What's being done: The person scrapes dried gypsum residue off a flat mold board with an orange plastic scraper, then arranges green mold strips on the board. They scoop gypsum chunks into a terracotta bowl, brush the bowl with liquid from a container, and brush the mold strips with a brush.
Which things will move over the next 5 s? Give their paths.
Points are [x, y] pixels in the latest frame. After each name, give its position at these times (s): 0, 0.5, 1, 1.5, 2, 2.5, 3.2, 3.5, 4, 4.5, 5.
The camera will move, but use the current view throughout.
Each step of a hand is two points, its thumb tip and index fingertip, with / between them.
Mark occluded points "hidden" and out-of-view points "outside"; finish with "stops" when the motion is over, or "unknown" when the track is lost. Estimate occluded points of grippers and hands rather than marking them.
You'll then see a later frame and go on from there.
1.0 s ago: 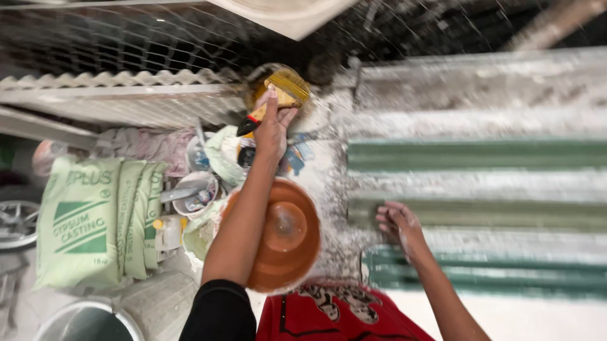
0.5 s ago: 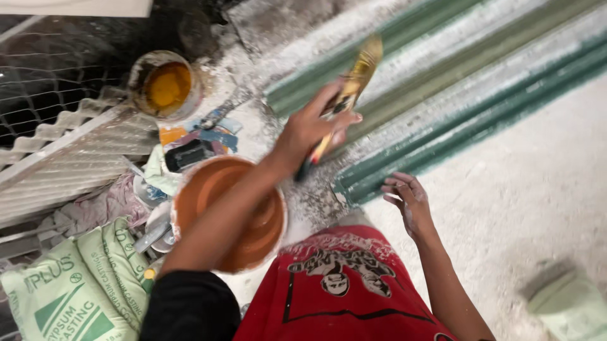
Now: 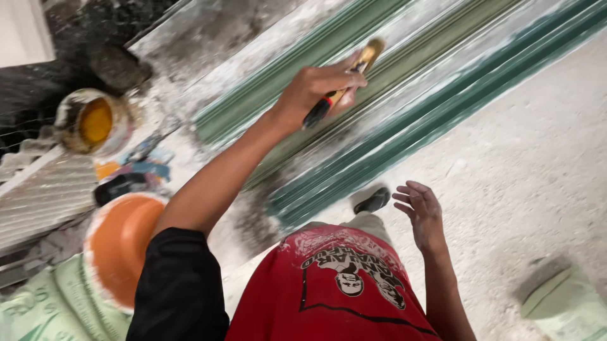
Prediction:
paintbrush with wooden black-tipped handle: [345, 81] outside outside outside outside outside outside outside outside outside outside
left hand: [360, 87]/[372, 74] outside outside outside outside outside outside outside outside outside outside
right hand: [417, 191]/[410, 183] [565, 129]/[550, 121] outside outside outside outside outside outside outside outside outside

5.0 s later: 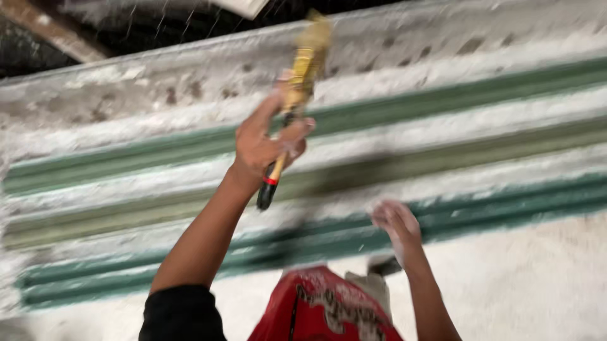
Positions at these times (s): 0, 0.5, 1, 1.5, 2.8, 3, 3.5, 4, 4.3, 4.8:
paintbrush with wooden black-tipped handle: [293, 109] [136, 132] [3, 150] outside [58, 247] [51, 249] [62, 242] [205, 221] [295, 203] [425, 176]
left hand: [302, 131]/[306, 125] [143, 142]/[149, 126] [16, 158]/[12, 152] outside [53, 256]/[70, 247] [45, 253]/[53, 250] [60, 249]/[70, 244] [200, 225]/[206, 219] [289, 209]/[295, 200] [421, 184]/[418, 173]
right hand: [388, 212]/[381, 202] [245, 260]/[248, 242] [188, 300]/[201, 284] [87, 288]/[102, 274] [107, 317]/[119, 305] [109, 312]/[121, 300] [109, 295]/[119, 285] [180, 303]/[187, 292] [280, 306]/[283, 295] [439, 291]/[435, 280]

